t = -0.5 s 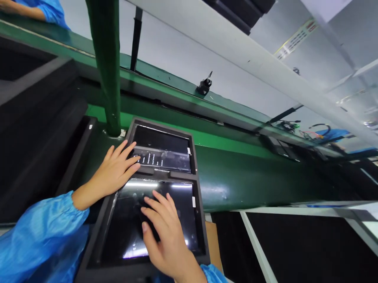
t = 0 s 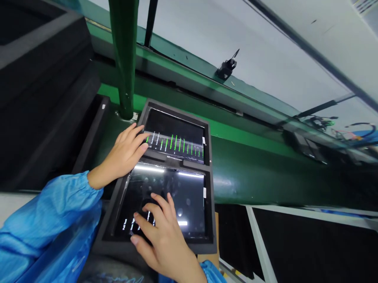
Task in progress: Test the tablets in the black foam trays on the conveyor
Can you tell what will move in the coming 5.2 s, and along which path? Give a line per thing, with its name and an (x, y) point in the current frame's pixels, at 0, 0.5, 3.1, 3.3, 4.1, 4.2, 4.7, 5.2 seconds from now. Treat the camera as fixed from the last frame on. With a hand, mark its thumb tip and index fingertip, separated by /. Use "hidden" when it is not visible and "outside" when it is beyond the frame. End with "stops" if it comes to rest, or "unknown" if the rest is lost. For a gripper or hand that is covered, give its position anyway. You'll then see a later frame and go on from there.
black foam tray with two tablets: (167, 164) (167, 164) (253, 122) (257, 119) (260, 125) stops
right hand: (135, 242)/(134, 220) (130, 251)/(135, 223) (257, 136)/(257, 137) (243, 134)/(240, 134) (140, 172)/(147, 160) (136, 178)/(144, 163) (179, 147)/(178, 141) (184, 150)/(176, 148)

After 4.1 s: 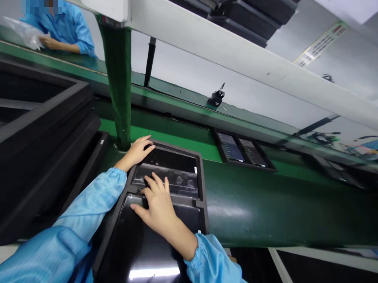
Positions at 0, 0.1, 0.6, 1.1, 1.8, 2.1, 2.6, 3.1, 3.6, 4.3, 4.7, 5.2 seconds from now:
left hand: (154, 147)/(153, 144) (154, 146)/(153, 144) (146, 145)/(148, 143) (98, 282)/(118, 263) (111, 282)/(128, 279) unknown
right hand: (129, 209)/(138, 194) (124, 217)/(135, 198) (169, 179)/(169, 172) (176, 182)/(169, 179) (180, 181)/(172, 180) (177, 176)/(172, 172) (147, 151)/(149, 148) (173, 156)/(173, 152) (163, 155)/(160, 153) (168, 164)/(167, 159) (187, 185)/(184, 179) (180, 154)/(177, 152)

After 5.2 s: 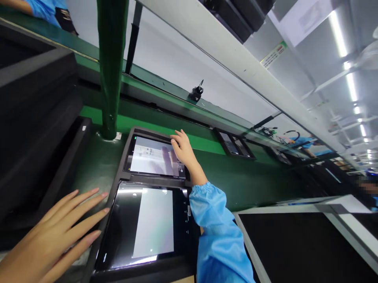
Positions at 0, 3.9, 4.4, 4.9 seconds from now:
left hand: (90, 229)/(109, 209) (131, 154)/(134, 144) stops
right hand: (171, 140)/(168, 138) (164, 140)/(166, 134) (155, 147)/(161, 131) (155, 147)/(158, 130)

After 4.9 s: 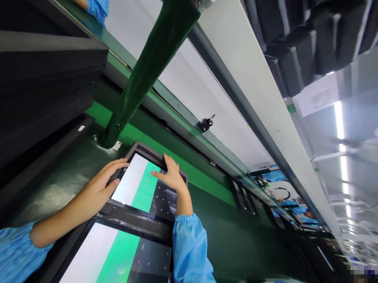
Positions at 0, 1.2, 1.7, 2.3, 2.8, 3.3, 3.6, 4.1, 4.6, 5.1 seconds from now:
black foam tray with two tablets: (136, 219) (134, 220) (134, 220) (133, 221) (129, 225) (130, 222) (131, 222) (128, 225) (129, 225) (131, 221)
right hand: (151, 172)/(161, 153) (160, 176)/(154, 168) (158, 174)/(151, 170) (158, 256)/(150, 239) outside/(113, 268) (124, 273)/(121, 243) outside/(111, 260) outside outside outside/(115, 252)

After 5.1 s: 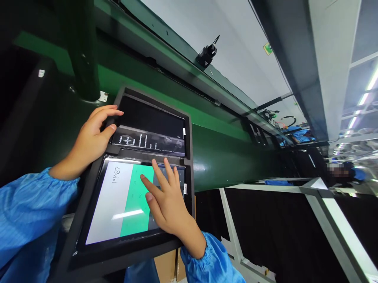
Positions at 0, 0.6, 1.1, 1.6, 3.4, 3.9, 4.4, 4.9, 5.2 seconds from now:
black foam tray with two tablets: (145, 156) (147, 156) (146, 156) (146, 156) (214, 143) (213, 101) (223, 101) stops
left hand: (116, 125)/(122, 114) (115, 123)/(126, 119) (122, 131)/(132, 134) (115, 123)/(129, 126) (138, 123)/(144, 103) (133, 109)/(134, 108) (137, 109)/(137, 107) stops
right hand: (148, 193)/(140, 178) (154, 195)/(141, 184) (153, 230)/(141, 211) (112, 261)/(105, 228) (232, 168)/(229, 169) (208, 112)/(208, 113) (128, 163)/(126, 150) (114, 174)/(118, 161) (109, 176)/(120, 161)

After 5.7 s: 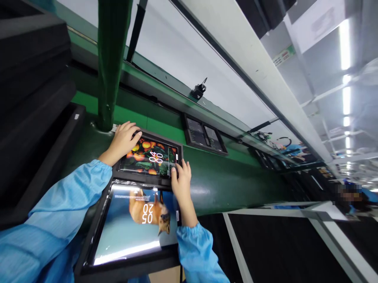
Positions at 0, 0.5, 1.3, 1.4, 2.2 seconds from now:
black tablet: (137, 222) (137, 222) (137, 222) (137, 222) (142, 247)
left hand: (140, 132)/(141, 131) (136, 211)/(147, 200) (107, 218)/(123, 208) (109, 209)/(122, 200) (167, 165)/(165, 162)
right hand: (175, 168)/(173, 163) (147, 165)/(141, 161) (144, 194)/(146, 188) (144, 193)/(147, 190) (170, 230)/(167, 225)

